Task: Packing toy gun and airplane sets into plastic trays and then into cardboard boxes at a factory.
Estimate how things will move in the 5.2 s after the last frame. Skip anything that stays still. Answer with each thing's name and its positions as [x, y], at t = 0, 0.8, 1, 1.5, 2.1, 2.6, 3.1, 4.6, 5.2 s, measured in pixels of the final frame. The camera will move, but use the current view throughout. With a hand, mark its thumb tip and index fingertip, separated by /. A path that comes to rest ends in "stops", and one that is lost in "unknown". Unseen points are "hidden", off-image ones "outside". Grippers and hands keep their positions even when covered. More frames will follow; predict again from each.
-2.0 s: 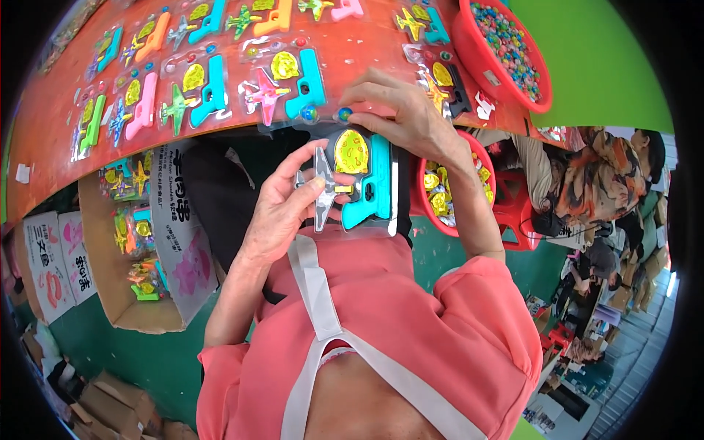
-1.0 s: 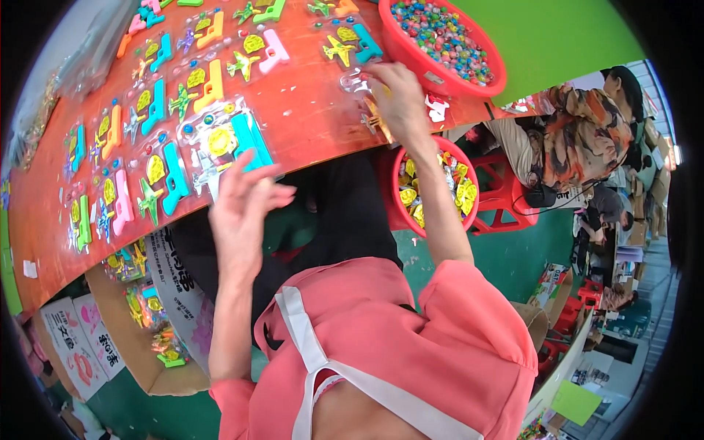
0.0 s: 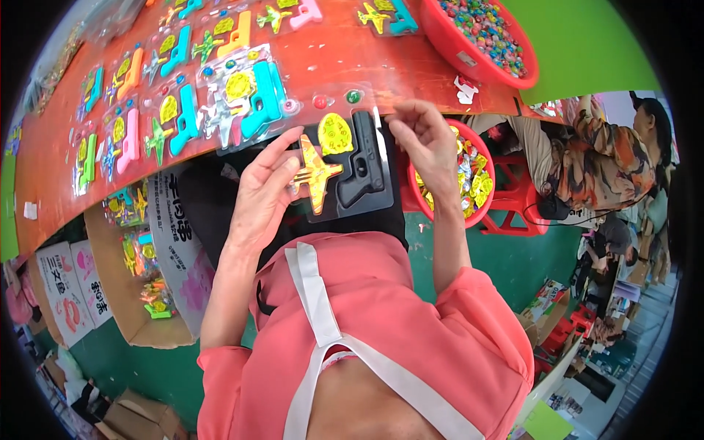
tray with teal gun and silver plane: [242, 99] [242, 99] [242, 99] [242, 99] hidden hidden hidden [188, 275] [140, 255]
tray with black gun and orange plane: [339, 156] [289, 190] [293, 189] [275, 158] [250, 99] [278, 106] [305, 122] [173, 269] [131, 254]
left hand: [296, 159]/[302, 132] [247, 189]/[257, 156] [250, 189]/[260, 156] [237, 163]/[244, 133] [227, 142]/[203, 138] [241, 135]/[242, 126] [247, 134]/[293, 122] [162, 277]/[159, 249] [119, 288]/[132, 267]
right hand: [392, 126]/[395, 109] [314, 114]/[307, 99] [299, 110]/[293, 99] [303, 82]/[293, 61] [287, 45]/[296, 23] [316, 58]/[316, 37] [344, 75]/[344, 51] [154, 231]/[163, 213] [127, 231]/[131, 211]

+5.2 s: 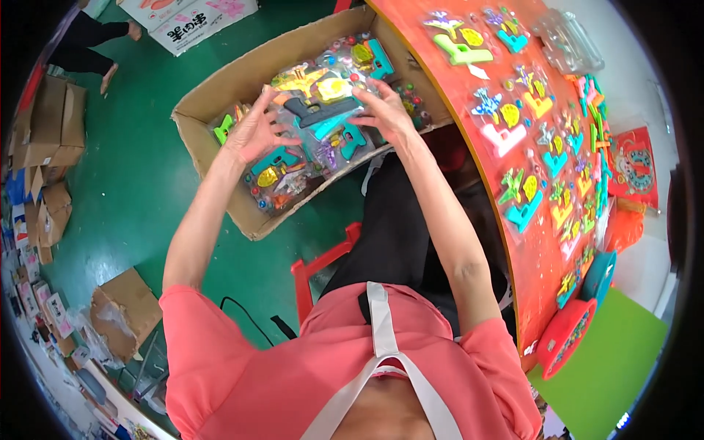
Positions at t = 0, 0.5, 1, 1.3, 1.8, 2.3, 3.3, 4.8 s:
tray with teal gun and silver plane: [328, 117] [292, 100] [294, 103] [294, 103] hidden hidden hidden hidden
tray with black gun and orange plane: [317, 96] [286, 81] stops
tray with teal gun and green plane: [521, 195] [521, 195] [521, 195] [521, 195] [521, 195] [521, 195] [500, 287] [495, 299]
left hand: [268, 88]/[288, 93] [266, 88]/[253, 85] [267, 93]/[239, 99] [286, 116]/[279, 127] [311, 145]/[304, 138] [296, 136]/[283, 124] [495, 279]/[500, 253] [488, 292]/[495, 269]
right hand: [353, 90]/[363, 82] [308, 76]/[327, 65] [337, 113]/[347, 84] [345, 116]/[351, 95] [342, 132]/[341, 130] [536, 205]/[538, 195] [509, 297]/[522, 287] [530, 273]/[531, 268]

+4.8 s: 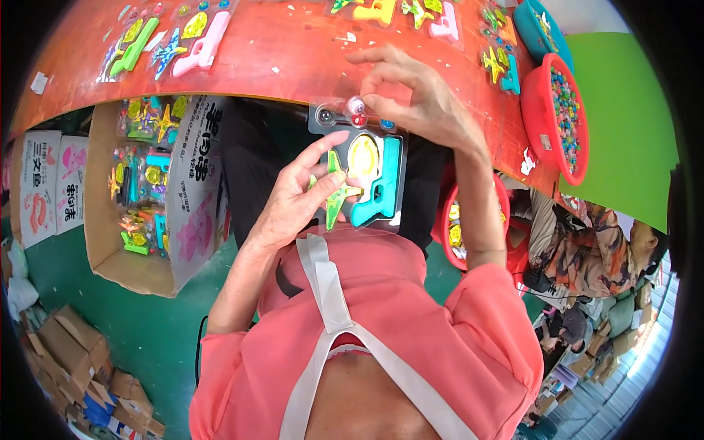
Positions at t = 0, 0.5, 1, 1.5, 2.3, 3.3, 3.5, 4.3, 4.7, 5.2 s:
tray with teal gun and green plane: [359, 170] [364, 183] [369, 178] [372, 181] [322, 135] [277, 53] [269, 49] stops
tray with pink gun and blue-white plane: [189, 42] [189, 42] [189, 42] [189, 42] [189, 42] [214, 3] outside [360, 168] [377, 186] [369, 189]
left hand: [341, 172]/[342, 137] [342, 178]/[352, 147] [343, 175]/[352, 139] [349, 177]/[356, 140] [299, 124]/[311, 106] [250, 48]/[244, 33] [234, 44]/[227, 38] [326, 161]/[332, 125] [345, 185]/[350, 143] [339, 185]/[347, 143]
right hand: [373, 101]/[371, 95] [344, 117]/[337, 109] [407, 152]/[404, 134] [376, 125]/[375, 111] [321, 48]/[319, 41] outside outside [416, 115]/[417, 92] [403, 145]/[417, 137] [379, 124]/[361, 110]

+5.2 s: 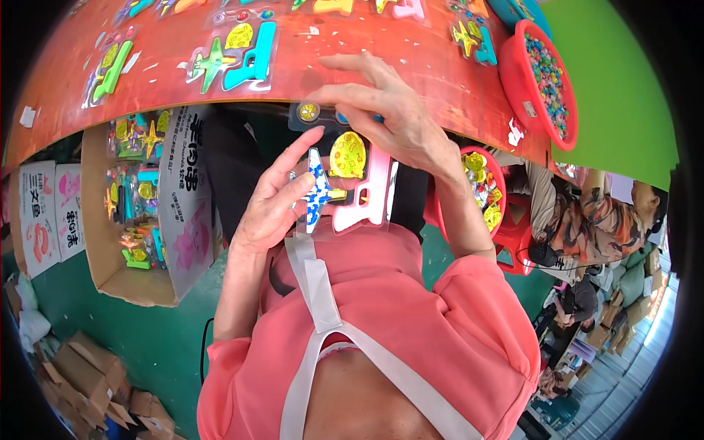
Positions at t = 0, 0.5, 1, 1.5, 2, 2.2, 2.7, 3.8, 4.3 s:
tray with pink gun and blue-white plane: [343, 174] [335, 169] [337, 168] [291, 127] [247, 52] [230, 55] stops
tray with green gun and purple plane: [108, 68] [108, 68] [108, 68] [108, 68] [108, 68] [117, 71] [119, 70] [332, 163] [325, 163]
left hand: [314, 174]/[320, 133] [308, 172]/[314, 129] [310, 172]/[315, 129] [252, 124]/[256, 95] [131, 46]/[103, 44] [96, 67]/[76, 77] [108, 77]/[100, 79] [302, 168]/[298, 129] [294, 170]/[292, 132]
right hand: [346, 109]/[324, 97] [343, 104]/[329, 100] [349, 114]/[343, 99] [324, 53]/[318, 49] [285, 4]/outside [244, 6]/[243, 4] [139, 52]/[143, 51] [355, 116]/[358, 94] [346, 122]/[348, 94]

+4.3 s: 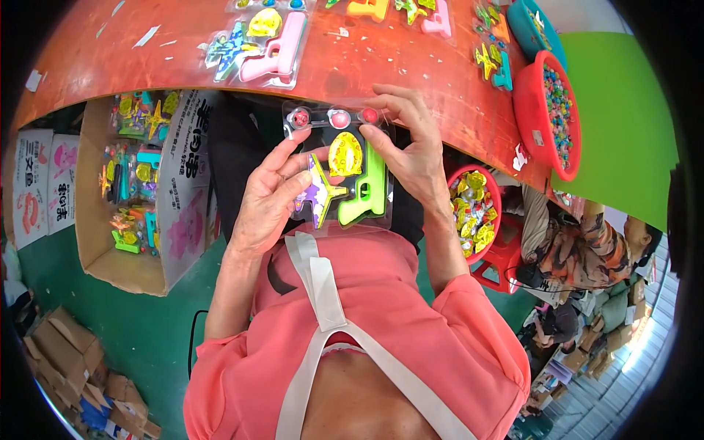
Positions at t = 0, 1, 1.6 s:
tray with green gun and purple plane: [342, 168] [344, 176] [328, 158]
left hand: [310, 172]/[310, 132] [312, 173]/[315, 132] [293, 159]/[294, 117]
right hand: [367, 130]/[374, 103] [323, 121]/[315, 106] [367, 79]/[370, 54]

